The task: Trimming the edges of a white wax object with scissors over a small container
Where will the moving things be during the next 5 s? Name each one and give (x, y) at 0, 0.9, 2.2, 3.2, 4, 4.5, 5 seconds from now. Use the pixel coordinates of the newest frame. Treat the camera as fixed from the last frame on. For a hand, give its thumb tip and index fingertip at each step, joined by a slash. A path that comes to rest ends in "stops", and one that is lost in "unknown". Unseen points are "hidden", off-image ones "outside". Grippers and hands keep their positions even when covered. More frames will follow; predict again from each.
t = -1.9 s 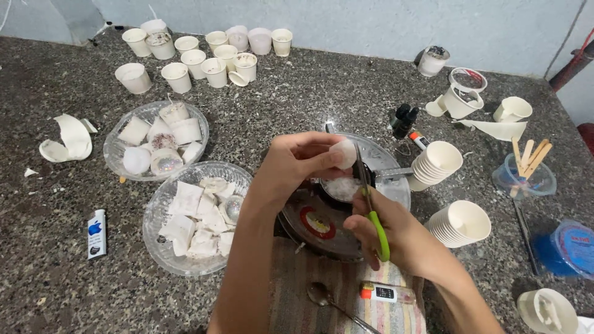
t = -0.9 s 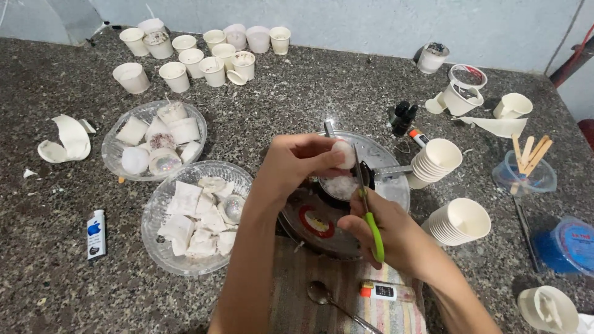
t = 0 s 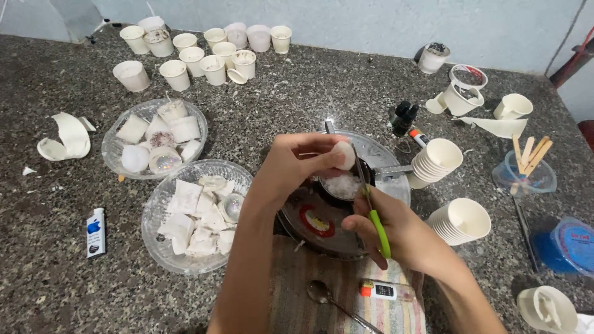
small white wax piece: (343, 155) (347, 147) (348, 147) (352, 143) (348, 140) (355, 148) (355, 146)
left hand: (342, 158)/(344, 146) (350, 158)/(351, 127) (355, 155)/(348, 143) (363, 153)/(350, 129) (351, 146)/(348, 132) (351, 146)/(358, 139) (350, 147)/(356, 135)
right hand: (343, 219)/(367, 224) (348, 215)/(373, 215) (346, 206)/(367, 216) (335, 214)/(356, 218) (335, 212)/(361, 214) (342, 216)/(355, 218) (333, 214)/(360, 214)

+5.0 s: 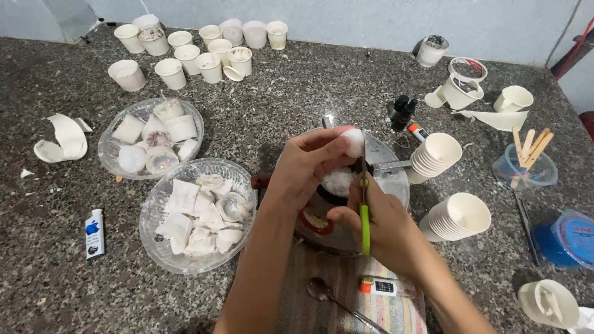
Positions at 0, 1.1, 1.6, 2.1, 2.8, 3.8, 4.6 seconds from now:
small white wax piece: (352, 142) (345, 132) (334, 137) (350, 142) (345, 139) (345, 138) (351, 153)
green-handled scissors: (364, 197) (373, 191) (371, 191) (365, 196) (369, 195) (369, 196) (376, 201)
left hand: (346, 142)/(352, 131) (342, 134)/(345, 113) (351, 148)/(333, 127) (364, 158)/(349, 135) (349, 146)/(342, 128) (342, 140)/(343, 130) (349, 153)/(352, 149)
right hand: (331, 211)/(358, 210) (343, 203)/(350, 208) (342, 200)/(353, 206) (327, 206)/(356, 204) (342, 205)/(356, 216) (343, 205)/(366, 215) (340, 229)/(373, 207)

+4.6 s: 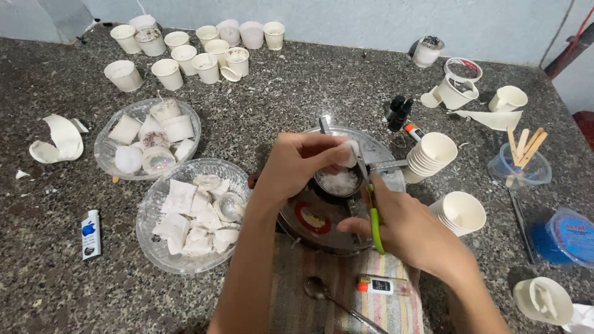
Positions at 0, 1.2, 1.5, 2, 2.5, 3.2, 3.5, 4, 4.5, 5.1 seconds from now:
small white wax piece: (348, 153) (341, 153) (342, 149) (340, 150) (340, 160) (338, 156) (341, 160) (340, 158) (342, 151) (337, 146)
left hand: (345, 152)/(349, 148) (339, 158)/(339, 146) (343, 153)/(342, 142) (338, 159)/(337, 145) (342, 164)/(331, 148) (343, 158)/(334, 140) (344, 164)/(336, 145) (343, 164)/(335, 146) (341, 158)/(332, 141) (338, 152)/(330, 135)
right hand: (338, 228)/(369, 206) (340, 222)/(359, 224) (341, 208)/(363, 216) (343, 221)/(356, 224) (342, 234)/(372, 222) (342, 225)/(362, 228) (346, 241)/(365, 234) (347, 225)/(371, 231) (340, 228)/(352, 231) (338, 211)/(352, 226)

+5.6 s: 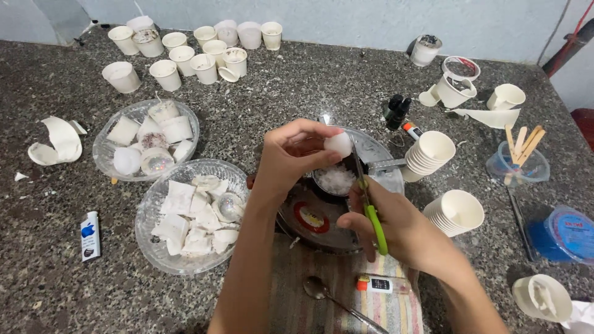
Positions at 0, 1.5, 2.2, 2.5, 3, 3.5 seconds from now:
small white wax piece: (339, 145) (341, 141) (341, 147) (343, 157) (341, 157) (337, 156)
left hand: (340, 158)/(335, 135) (334, 142)/(340, 131) (337, 149)/(344, 141) (344, 158)/(343, 156) (340, 159)/(342, 152) (338, 162)/(335, 149)
right hand: (338, 217)/(357, 220) (340, 216)/(361, 216) (338, 217)/(368, 210) (336, 222)/(369, 208) (341, 222)/(371, 221) (345, 224)/(364, 225)

